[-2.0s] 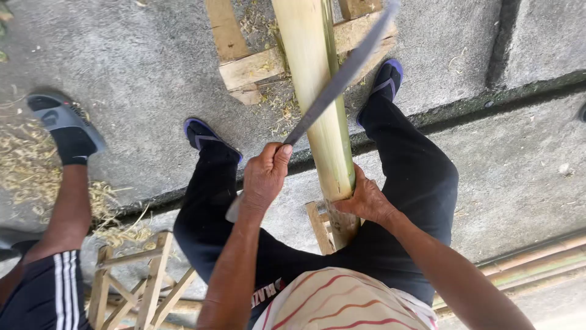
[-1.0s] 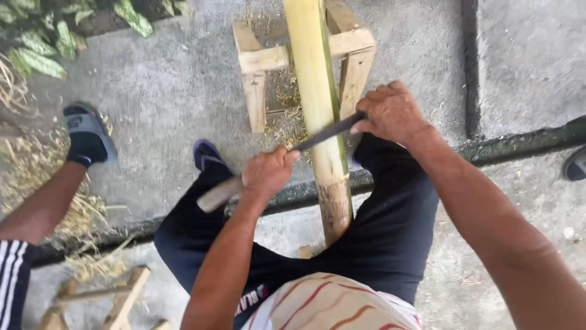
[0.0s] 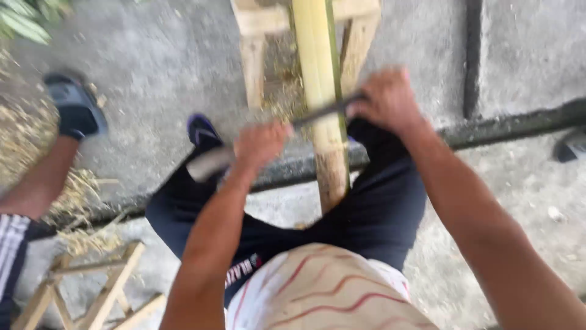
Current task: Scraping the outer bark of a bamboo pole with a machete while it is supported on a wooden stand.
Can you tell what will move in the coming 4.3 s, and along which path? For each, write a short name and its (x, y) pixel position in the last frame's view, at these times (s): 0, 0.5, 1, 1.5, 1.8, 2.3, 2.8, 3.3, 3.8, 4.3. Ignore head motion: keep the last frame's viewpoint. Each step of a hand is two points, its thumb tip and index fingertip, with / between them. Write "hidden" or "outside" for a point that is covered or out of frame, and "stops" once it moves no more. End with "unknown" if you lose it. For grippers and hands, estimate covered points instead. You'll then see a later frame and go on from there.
machete with wooden handle: (298, 123) (302, 161) (300, 117) (302, 129) (307, 142) (310, 127) (313, 138) (316, 154) (309, 124) (308, 148)
left hand: (298, 151)/(286, 151) (295, 149)/(282, 161) (297, 124)/(281, 136) (302, 142)/(288, 148) (306, 149)/(290, 156) (309, 136)/(292, 145) (319, 147)/(305, 151) (319, 147)/(303, 153) (308, 134)/(293, 151) (300, 141)/(287, 152)
right hand: (350, 138)/(364, 121) (356, 152)/(367, 137) (357, 108)/(379, 89) (361, 122)/(376, 100) (366, 134)/(381, 112) (364, 117)/(378, 103) (366, 126)/(376, 108) (373, 142)/(384, 124) (364, 109)/(382, 97) (358, 126)/(382, 107)

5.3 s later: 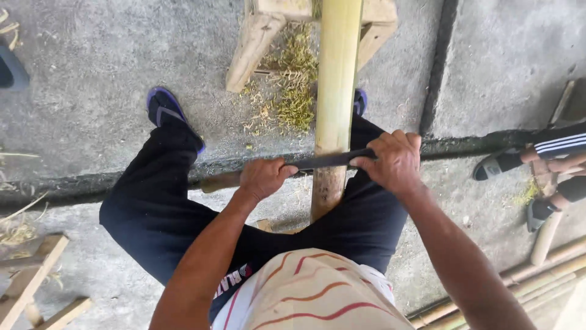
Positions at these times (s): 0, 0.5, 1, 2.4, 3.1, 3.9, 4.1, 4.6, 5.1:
machete with wooden handle: (302, 164) (300, 138) (306, 132) (308, 157) (298, 142) (300, 139) (306, 164) (314, 151) (230, 142)
left hand: (296, 169)/(282, 175) (300, 144)/(276, 153) (306, 155)/(285, 155) (293, 159)/(281, 163) (295, 149)/(271, 156) (296, 148)/(275, 153) (298, 158)/(279, 159) (318, 159)/(294, 162) (236, 159)/(243, 180)
right hand: (350, 162)/(372, 149) (354, 133)/(371, 121) (359, 149)/(370, 134) (348, 147)/(373, 133) (351, 143)/(369, 127) (355, 139)/(370, 127) (359, 152)/(372, 135) (361, 144)/(370, 129) (327, 141)/(355, 122)

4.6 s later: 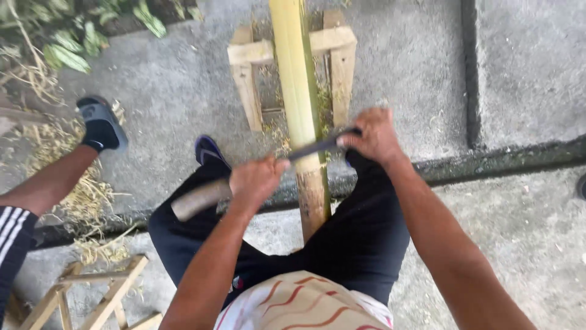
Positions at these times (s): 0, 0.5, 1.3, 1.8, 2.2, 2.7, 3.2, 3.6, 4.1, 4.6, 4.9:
machete with wooden handle: (291, 157) (196, 151) (213, 159) (215, 146) (220, 140) (216, 126) (230, 138) (217, 119) (203, 120) (223, 142) (221, 129)
partly scraped bamboo pole: (296, 78) (303, 69) (291, 54) (291, 54) (291, 54) (306, 52) (304, 83) (302, 67) (300, 65) (297, 80) (298, 76)
left hand: (288, 162)/(274, 168) (202, 164)/(213, 182) (220, 163)/(223, 171) (225, 153)/(227, 159) (232, 143)/(233, 149) (229, 135)/(229, 142) (242, 147)/(243, 152) (227, 130)/(229, 138) (214, 137)/(218, 145) (229, 152)/(233, 163) (222, 144)/(231, 157)
right hand: (339, 146)/(352, 131) (304, 147)/(336, 127) (284, 30)/outside outside (271, 78)/(261, 65) (311, 96)/(326, 77) (294, 134)/(328, 110) (288, 115)/(324, 95) (296, 122)/(312, 108) (284, 149)/(302, 128) (286, 141)/(307, 120)

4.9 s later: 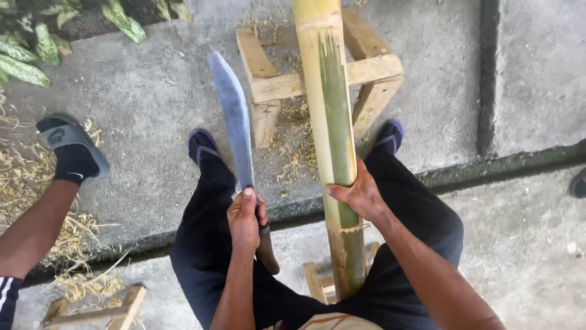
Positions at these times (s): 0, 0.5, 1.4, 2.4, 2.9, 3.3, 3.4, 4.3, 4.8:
machete with wooden handle: (244, 172) (281, 50) (287, 93) (313, 223) (297, 123) (271, 44) (273, 49) (308, 222) (287, 109)
partly scraped bamboo pole: (330, 101) (316, 107) stops
left hand: (249, 192)/(260, 204) (271, 60)/(264, 84) (285, 100)/(266, 108) (317, 232)/(298, 232) (294, 128)/(274, 143) (274, 46)/(254, 60) (276, 55)/(256, 67) (309, 226)/(287, 229) (283, 116)/(262, 127)
right hand: (328, 190)/(344, 155) outside (357, 77)/(384, 45) (376, 210)/(392, 188) (364, 105)/(382, 86) unknown

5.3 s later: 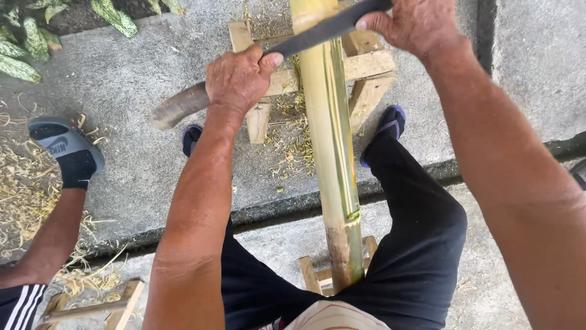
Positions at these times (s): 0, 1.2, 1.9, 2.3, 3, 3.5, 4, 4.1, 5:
machete with wooden handle: (282, 50) (319, 212) (287, 80) (306, 159) (308, 198) (297, 125) (299, 135) (304, 153) (315, 196)
left hand: (282, 58)/(261, 70) (318, 212)/(298, 211) (288, 84)/(266, 98) (302, 164)/(280, 174) (309, 195)/(285, 204) (295, 137)/(273, 148) (298, 144)/(276, 151) (304, 160)/(282, 169) (308, 199)/(289, 201)

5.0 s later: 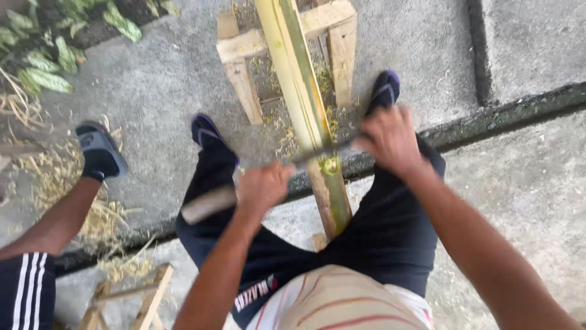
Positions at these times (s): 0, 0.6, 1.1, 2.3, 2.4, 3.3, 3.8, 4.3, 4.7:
machete with wooden handle: (298, 160) (290, 133) (294, 154) (279, 129) (289, 172) (287, 158) (266, 89) (275, 130) (287, 161)
left hand: (289, 162)/(275, 169) (294, 151)/(276, 158) (288, 154)/(281, 160) (277, 135)/(262, 148) (288, 168)/(270, 179) (282, 160)/(267, 168) (258, 92)/(246, 107) (270, 137)/(255, 146) (280, 160)/(265, 170)
right hand: (352, 142)/(362, 123) (351, 131)/(363, 114) (359, 143)/(368, 125) (337, 113)/(354, 92) (348, 152)/(361, 133) (345, 146)/(359, 127) (323, 66)/(341, 44) (333, 117)/(347, 99) (341, 139)/(352, 119)

